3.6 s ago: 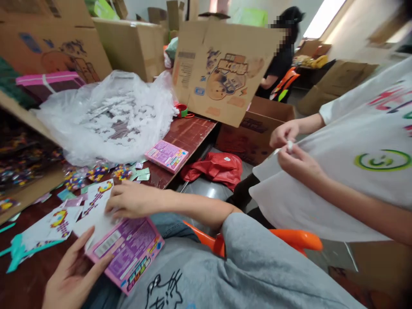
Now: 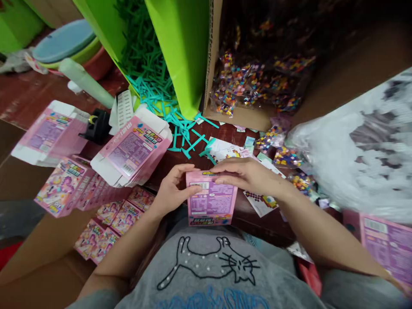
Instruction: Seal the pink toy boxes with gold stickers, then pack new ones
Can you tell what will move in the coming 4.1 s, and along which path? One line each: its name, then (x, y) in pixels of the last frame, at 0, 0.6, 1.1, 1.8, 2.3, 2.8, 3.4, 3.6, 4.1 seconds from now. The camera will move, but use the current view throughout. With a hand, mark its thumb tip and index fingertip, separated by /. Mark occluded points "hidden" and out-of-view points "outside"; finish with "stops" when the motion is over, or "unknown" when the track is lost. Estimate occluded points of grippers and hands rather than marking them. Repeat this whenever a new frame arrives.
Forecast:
pink toy box: (211, 199) (223, 211) (210, 202) (193, 186) (179, 191) (209, 181) (188, 201) (197, 203) (230, 198)
teal plastic tool: hidden hidden hidden (213, 156) (213, 156) (214, 165) (215, 176) (238, 150) (251, 169)
left hand: (201, 190)/(194, 170) (217, 201)/(220, 177) (196, 195)/(189, 163) (181, 169)/(176, 153) (166, 181)/(157, 163) (185, 208)/(174, 199) (176, 199)/(170, 171) (188, 209)/(185, 176) (223, 210)/(223, 167)
right hand: (217, 182)/(208, 175) (238, 199)/(240, 201) (215, 161)/(202, 156) (243, 140)/(239, 143) (236, 144)/(237, 145) (210, 156)/(211, 149) (214, 164)/(212, 159) (241, 139)/(241, 134) (268, 164)/(263, 153)

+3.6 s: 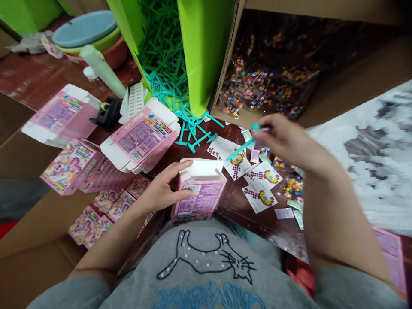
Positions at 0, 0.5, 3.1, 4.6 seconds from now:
pink toy box: (198, 192) (228, 192) outside outside
pink toy box: (140, 137) (140, 137) hidden (228, 198)
teal plastic tool: (243, 144) (257, 156) hidden hidden
left hand: (193, 193)/(193, 162) (226, 196)/(230, 157) unknown
right hand: (248, 134)/(248, 129) (274, 152)/(270, 142) (392, 221)/outside (287, 200)/(279, 195)

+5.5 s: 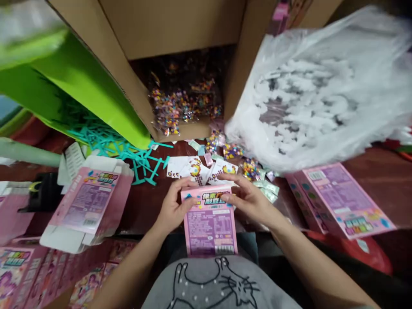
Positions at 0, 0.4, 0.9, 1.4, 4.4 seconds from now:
pink toy box: (209, 221) (177, 206) (177, 209) (171, 211) (211, 195)
left hand: (197, 195)/(192, 179) (140, 196)/(142, 197) (158, 214)/(155, 204) (173, 135)/(172, 120) (205, 199)/(196, 175)
right hand: (222, 194)/(218, 179) (171, 165)/(165, 159) (170, 154)/(164, 153) (196, 173)/(202, 162) unknown

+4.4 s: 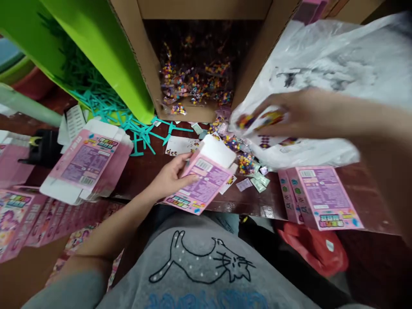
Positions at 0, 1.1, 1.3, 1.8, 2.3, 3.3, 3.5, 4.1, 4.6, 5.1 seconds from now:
pink toy box: (203, 179) (192, 195) (191, 193) (190, 190) (168, 168) (174, 162) (185, 166) (208, 187) (203, 176) (200, 194)
teal plastic tool: hidden hidden hidden hidden hidden (251, 167) (242, 182) (259, 195) hidden hidden
pattern card with bead bag: hidden (205, 160) (208, 151) (196, 162) hidden hidden hidden hidden hidden hidden
left hand: (196, 178)/(191, 157) (182, 188)/(181, 170) (182, 185)/(181, 170) (180, 190)/(178, 168) (148, 183)/(135, 171) (168, 174)/(158, 160) (179, 180)/(167, 164) (199, 200)/(191, 180) (198, 196)/(184, 169) (183, 182)/(182, 176)

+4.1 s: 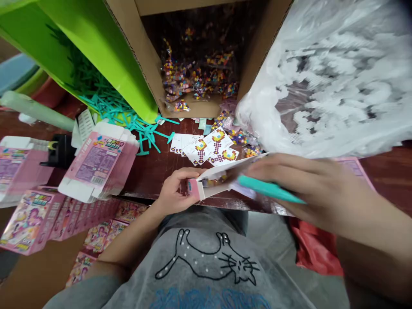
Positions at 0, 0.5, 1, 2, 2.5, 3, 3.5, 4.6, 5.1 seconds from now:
pink toy box: (216, 182) (212, 172) (209, 191) (208, 199) (386, 189) (365, 192) (348, 195) stops
pink toy box: (98, 163) (98, 163) (98, 163) (98, 163) (98, 163) (109, 144) (195, 180) stops
left hand: (205, 196)/(196, 175) (204, 192)/(189, 164) (189, 177)/(188, 172) (193, 184)/(192, 175) unknown
right hand: (270, 187)/(253, 185) (213, 172)/(192, 168) (222, 183)/(216, 175) (220, 187)/(218, 179) outside/(393, 124) unknown

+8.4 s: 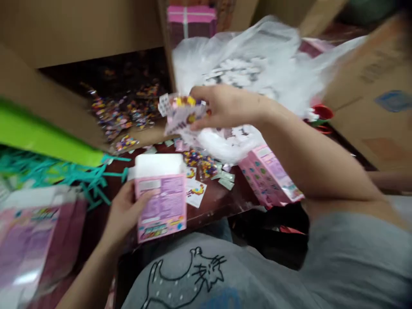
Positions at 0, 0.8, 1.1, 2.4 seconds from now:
pink toy box: (161, 199) (151, 217) (136, 212) (34, 251)
pattern card with bead bag: (185, 114) (96, 201) (62, 234) hidden
left hand: (153, 191)/(145, 186) (144, 222)/(136, 203) (133, 226)/(121, 208) (90, 244)/(80, 248)

